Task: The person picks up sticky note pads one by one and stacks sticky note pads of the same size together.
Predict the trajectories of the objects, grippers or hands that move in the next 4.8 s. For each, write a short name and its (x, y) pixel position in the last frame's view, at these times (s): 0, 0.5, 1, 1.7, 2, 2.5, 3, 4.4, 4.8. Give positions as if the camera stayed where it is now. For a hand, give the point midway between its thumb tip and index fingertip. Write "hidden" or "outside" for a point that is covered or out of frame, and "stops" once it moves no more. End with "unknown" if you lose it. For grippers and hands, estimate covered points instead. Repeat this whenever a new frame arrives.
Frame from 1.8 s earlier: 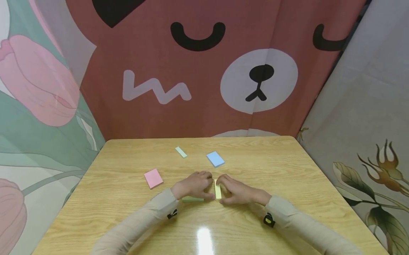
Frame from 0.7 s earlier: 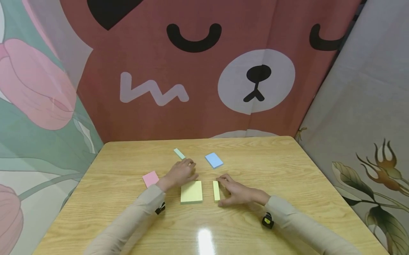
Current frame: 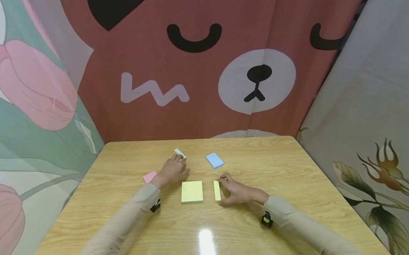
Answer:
left hand: (189, 165) (185, 165) (184, 163) (182, 159) (183, 157) (183, 157) (183, 157) (185, 157) (186, 159)

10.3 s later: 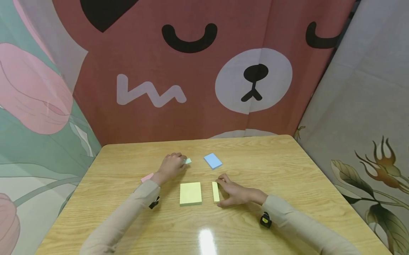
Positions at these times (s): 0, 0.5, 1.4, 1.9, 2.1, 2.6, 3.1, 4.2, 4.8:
narrow green sticky note pad: (185, 162) (187, 163) (192, 166) (197, 171) (200, 173) (204, 177) (210, 180) (213, 185) (214, 187)
left hand: (188, 163) (190, 163) (196, 165) (202, 170) (204, 171) (209, 176) (216, 176) (216, 184) (218, 186)

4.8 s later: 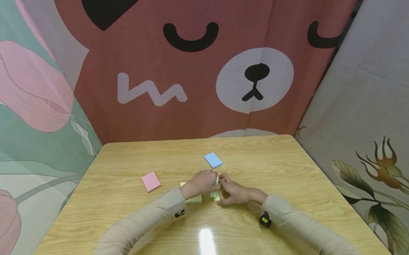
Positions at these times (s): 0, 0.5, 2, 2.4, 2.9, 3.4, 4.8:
left hand: (219, 185) (219, 187) (219, 185) (219, 184) (218, 178) (215, 174) (195, 174)
right hand: (217, 191) (217, 193) (217, 191) (217, 191) (217, 192) (219, 192) (226, 184)

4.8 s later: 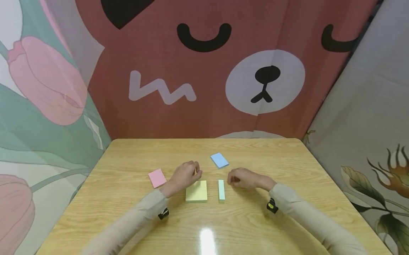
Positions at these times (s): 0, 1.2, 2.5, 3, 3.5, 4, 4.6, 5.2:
left hand: (201, 173) (188, 174) (168, 171) (164, 180) (163, 184) stops
right hand: (232, 184) (231, 173) (222, 162) (220, 162) (222, 164) stops

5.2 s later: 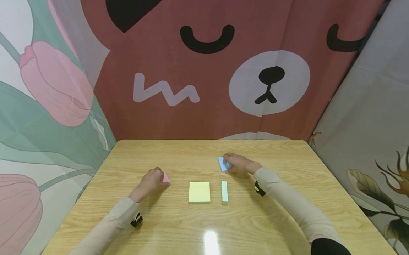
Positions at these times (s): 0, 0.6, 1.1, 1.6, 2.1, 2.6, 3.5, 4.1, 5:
blue sticky note pad: (226, 164) (227, 164) (228, 165) (229, 165) (231, 166) (235, 168) (241, 178) (243, 184) (245, 191)
right hand: (226, 168) (226, 168) (226, 166) (227, 168) (230, 168) (233, 170) (239, 179) (242, 185) (244, 193)

